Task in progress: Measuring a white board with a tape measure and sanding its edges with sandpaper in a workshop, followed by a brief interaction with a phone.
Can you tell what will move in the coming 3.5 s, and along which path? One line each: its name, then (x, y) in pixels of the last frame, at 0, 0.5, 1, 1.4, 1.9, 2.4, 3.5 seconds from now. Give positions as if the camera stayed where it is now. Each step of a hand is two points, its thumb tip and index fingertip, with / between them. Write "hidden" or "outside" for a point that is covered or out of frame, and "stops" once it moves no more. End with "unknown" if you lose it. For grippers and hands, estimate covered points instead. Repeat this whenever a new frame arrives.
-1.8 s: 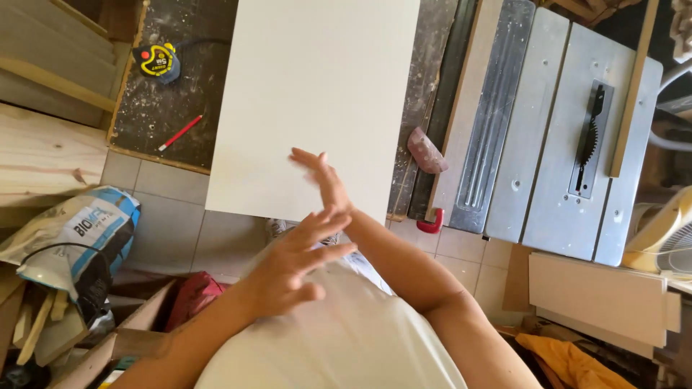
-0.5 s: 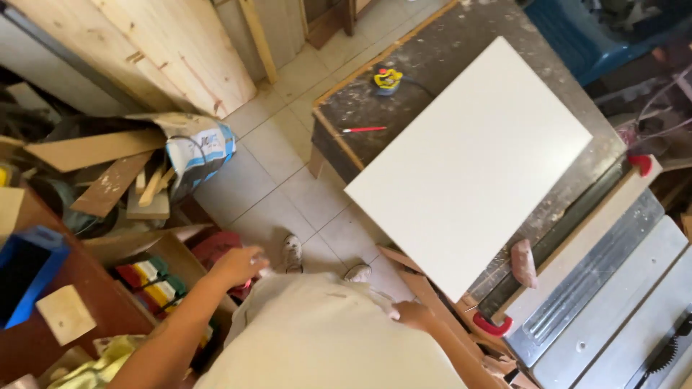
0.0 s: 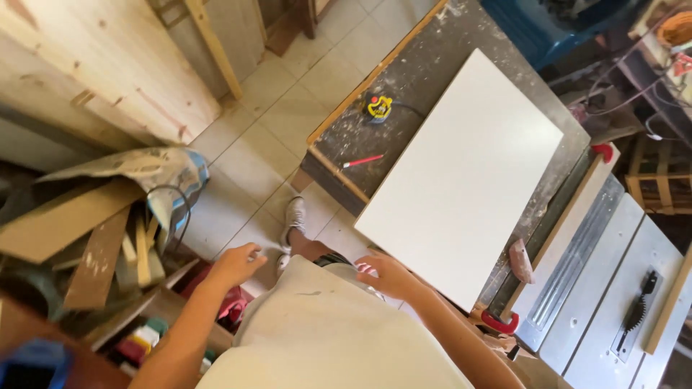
left hand: (266, 258)/(260, 251) (204, 191)/(197, 194) (238, 79)/(231, 85) (240, 60)/(231, 65) (270, 53)/(266, 55) outside outside
right hand: (358, 274)/(356, 265) (335, 173)/(331, 167) (330, 135)/(334, 137) (316, 126)/(321, 130) (327, 127)/(334, 134) (324, 13)/(330, 24) outside

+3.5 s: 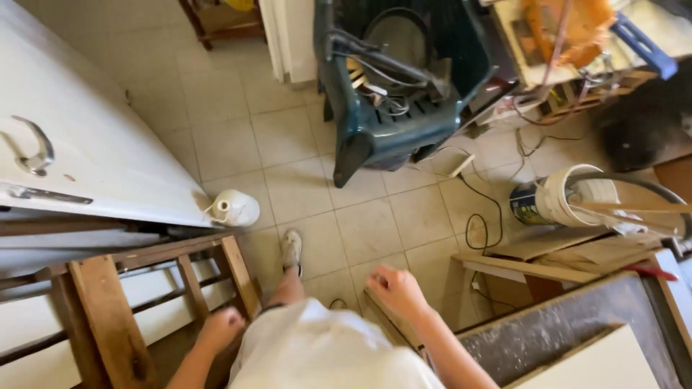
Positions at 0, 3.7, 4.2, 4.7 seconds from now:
right hand: (370, 282)/(374, 284) outside outside outside

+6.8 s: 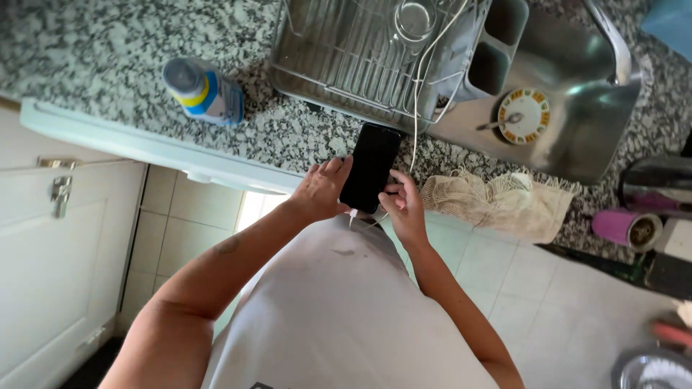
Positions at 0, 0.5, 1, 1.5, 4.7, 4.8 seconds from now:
orange and black earmuffs: hidden hidden hidden hidden (47, 59) (64, 79)
left hand: (349, 213)/(351, 159) (345, 210)/(351, 156) (343, 193)/(352, 176) (339, 157)/(359, 143) (64, 81)/outside (88, 108)/(22, 85)
right hand: (382, 195)/(393, 172) (384, 192)/(396, 173) (365, 217)/(394, 169) (367, 213)/(394, 167) (396, 180)/(407, 165) (381, 202)/(398, 173)

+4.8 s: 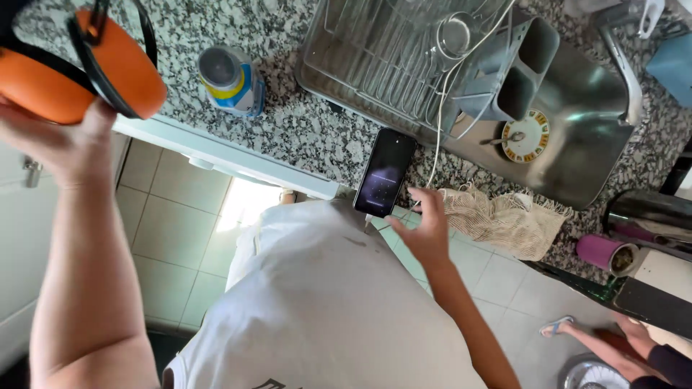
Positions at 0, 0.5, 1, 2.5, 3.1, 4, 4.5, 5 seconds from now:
orange and black earmuffs: (78, 67) (155, 64) (163, 69) stops
left hand: (102, 101)/(27, 67) (205, 117)/(109, 70) (361, 194)/(373, 189) (313, 367)/(323, 383) (350, 201)/(362, 199) (352, 193)/(371, 180) (356, 190)/(370, 185) (353, 202)/(366, 196)
right hand: (388, 218)/(409, 190) (373, 219)/(409, 176) stops

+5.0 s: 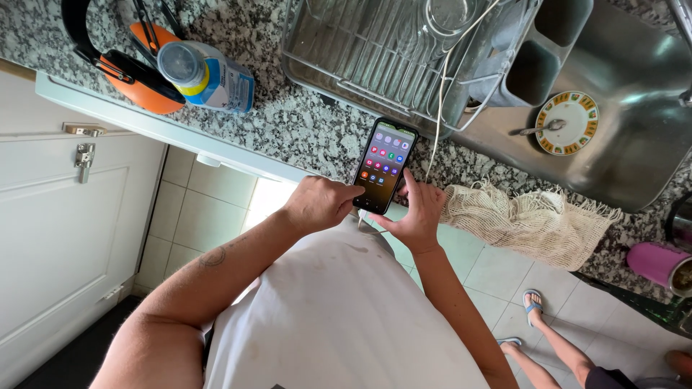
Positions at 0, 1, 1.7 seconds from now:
left hand: (347, 198)/(363, 192) (348, 201)/(362, 190) (346, 186)/(364, 160)

